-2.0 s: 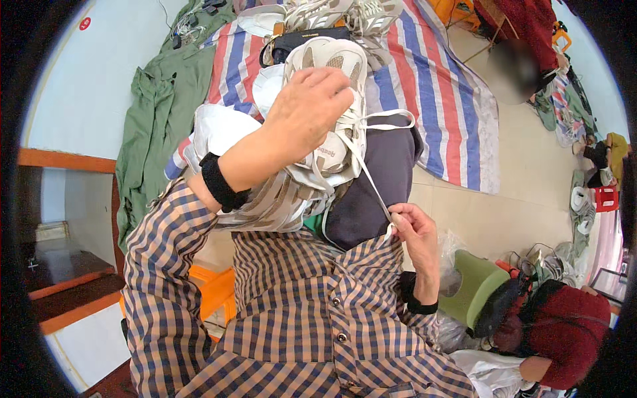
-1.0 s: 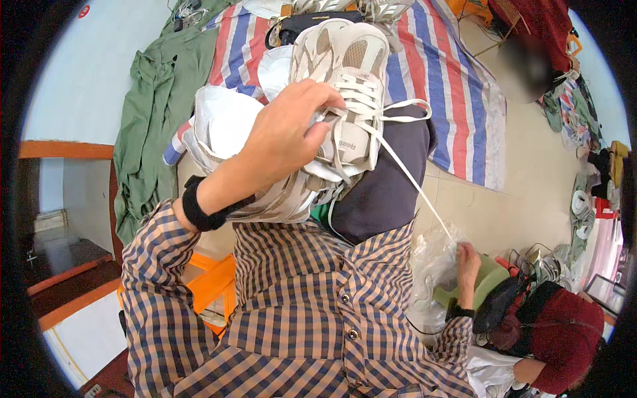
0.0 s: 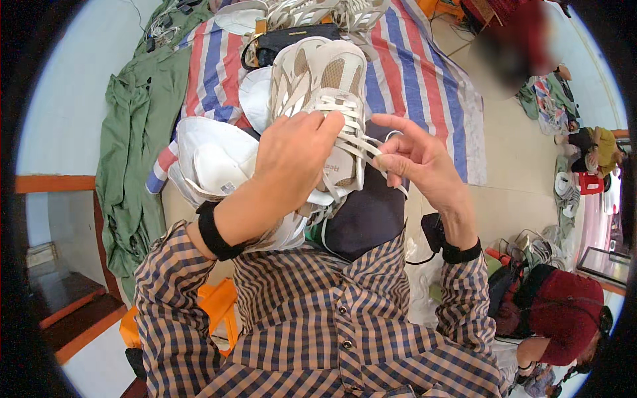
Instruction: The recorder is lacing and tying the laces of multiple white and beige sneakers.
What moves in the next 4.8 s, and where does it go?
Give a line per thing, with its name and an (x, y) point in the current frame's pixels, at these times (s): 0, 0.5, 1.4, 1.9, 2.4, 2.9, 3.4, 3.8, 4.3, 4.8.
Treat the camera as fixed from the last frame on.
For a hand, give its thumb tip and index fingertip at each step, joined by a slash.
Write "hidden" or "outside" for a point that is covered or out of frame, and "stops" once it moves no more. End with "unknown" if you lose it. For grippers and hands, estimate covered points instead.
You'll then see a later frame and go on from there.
white and beige sneaker upper: (336, 113) (328, 116) (331, 119) (330, 119) (328, 117) (306, 118) (315, 114) (325, 116) (324, 118) (331, 116)
white shoelace: (347, 129) (332, 126) (334, 128) (332, 129) (330, 127) (307, 127) (313, 123) (324, 126) (287, 121) (328, 121)
left hand: (325, 148)/(332, 132) (146, 169)/(145, 159) (296, 164)/(305, 139) (290, 135)/(294, 130) (162, 164)/(173, 148) (116, 213)/(122, 195) (139, 209)/(136, 195) (183, 195)/(190, 189) (298, 204)/(301, 198) (341, 177)/(348, 171)
right hand: (382, 161)/(375, 120) (381, 139)/(390, 102) (389, 157)/(399, 127) (390, 169)/(383, 153) (484, 195)/(482, 181) (481, 210)/(484, 205) (484, 218)/(485, 211) (463, 200)/(461, 197) (474, 218)/(472, 213) (403, 164)/(401, 160)

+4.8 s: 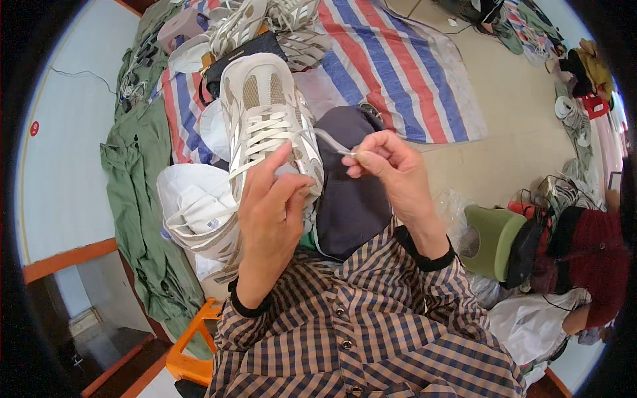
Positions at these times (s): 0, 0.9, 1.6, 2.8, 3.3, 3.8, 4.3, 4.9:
white and beige sneaker upper: (271, 131) (273, 130) (272, 133) (278, 130) (275, 123) (267, 120) (264, 115) (267, 126)
white shoelace: (271, 136) (278, 136) (289, 130) (283, 133) (271, 127) (259, 128) (258, 121) (267, 136)
left hand: (301, 187)/(306, 179) (313, 184)/(311, 178) (261, 204)/(266, 198) (247, 160)/(246, 151) (219, 156)/(224, 152) (229, 161)/(214, 151) (217, 157)/(219, 143) (235, 163)/(234, 160)
right hand: (365, 152)/(363, 149) (319, 146)/(315, 140) (334, 146)/(331, 139) (332, 144)/(330, 142) (289, 162)/(302, 142) (279, 163)/(285, 145) (277, 162)/(283, 147) (292, 174)/(295, 150)

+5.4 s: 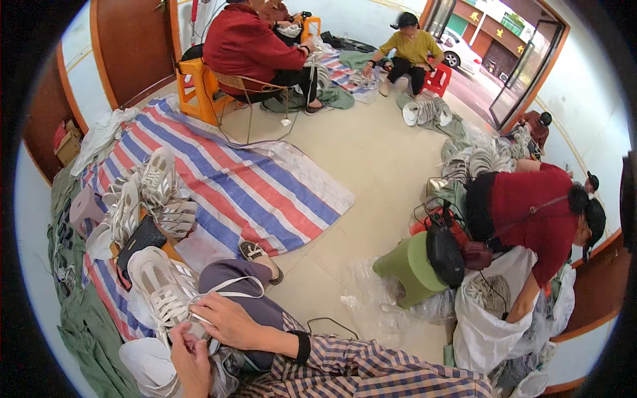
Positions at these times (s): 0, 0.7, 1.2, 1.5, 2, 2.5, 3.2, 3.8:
white shoelace: (172, 306) (172, 305) (172, 303) (178, 306) (173, 305) (184, 302) (187, 300) (174, 305)
left hand: (201, 347)/(193, 334) (200, 329)/(189, 313) (202, 320)/(194, 318) (264, 385)/(256, 381) (174, 325)/(169, 319) (178, 319)/(172, 311) (179, 337)/(171, 322) (219, 354)/(211, 344)
right hand: (205, 326)/(193, 309) (211, 320)/(197, 302) (217, 322)/(200, 303) (242, 329)/(231, 324) (217, 354)/(205, 348) (235, 314)/(225, 321) (349, 259)/(339, 253) (194, 316)/(186, 306)

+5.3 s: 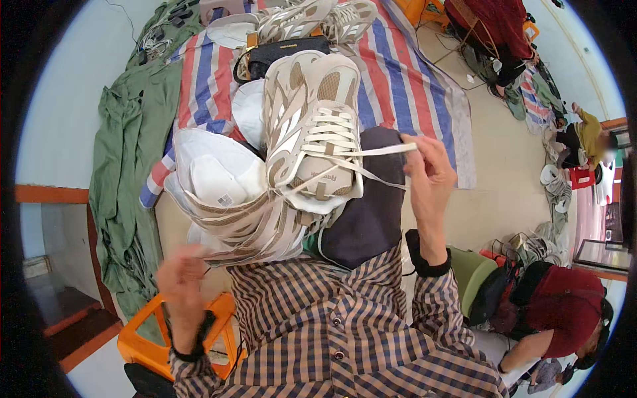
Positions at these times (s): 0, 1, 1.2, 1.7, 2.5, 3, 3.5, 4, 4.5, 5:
white shoelace: (330, 142) (328, 142) (330, 141) (328, 140) (327, 141) (328, 134) (324, 130) (323, 126) (330, 132) (332, 140)
left hand: (196, 257)/(207, 253) (263, 211)/(264, 181) (267, 209)/(266, 179) (181, 190)/(190, 186) (225, 185)/(225, 170) (320, 180)/(321, 163) (306, 169)/(309, 162) (306, 164)/(321, 149) (314, 160)/(319, 152) (205, 143)/(214, 138)
right hand: (410, 150)/(406, 141) (357, 158)/(357, 136) (372, 146)/(369, 124) (361, 164)/(367, 138) (385, 210)/(385, 203) (339, 265)/(331, 253) (350, 262)/(343, 248) (344, 264)/(335, 250) (335, 272)/(327, 258) (392, 242)/(386, 236)

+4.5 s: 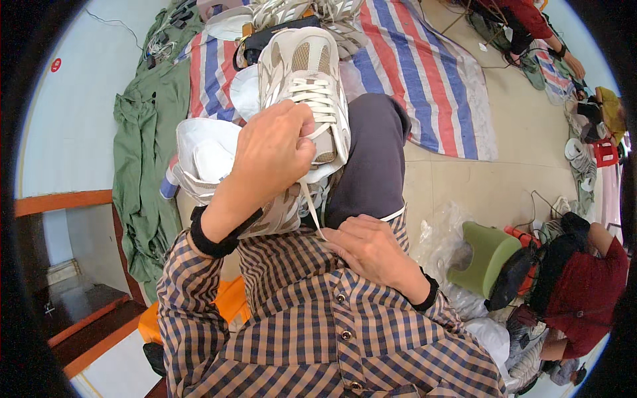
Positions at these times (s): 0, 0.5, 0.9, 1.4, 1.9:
white shoelace: (314, 104) (309, 110) (306, 116) (313, 112) (317, 113)
left hand: (299, 133)/(302, 125) (186, 129)/(194, 124) (148, 210)/(156, 207) (144, 233)/(144, 223) (143, 229)/(143, 217)
right hand: (334, 246)/(325, 232) (393, 214)/(387, 208) (500, 192)/(492, 179) (507, 194)/(506, 178) (398, 152)/(387, 161)

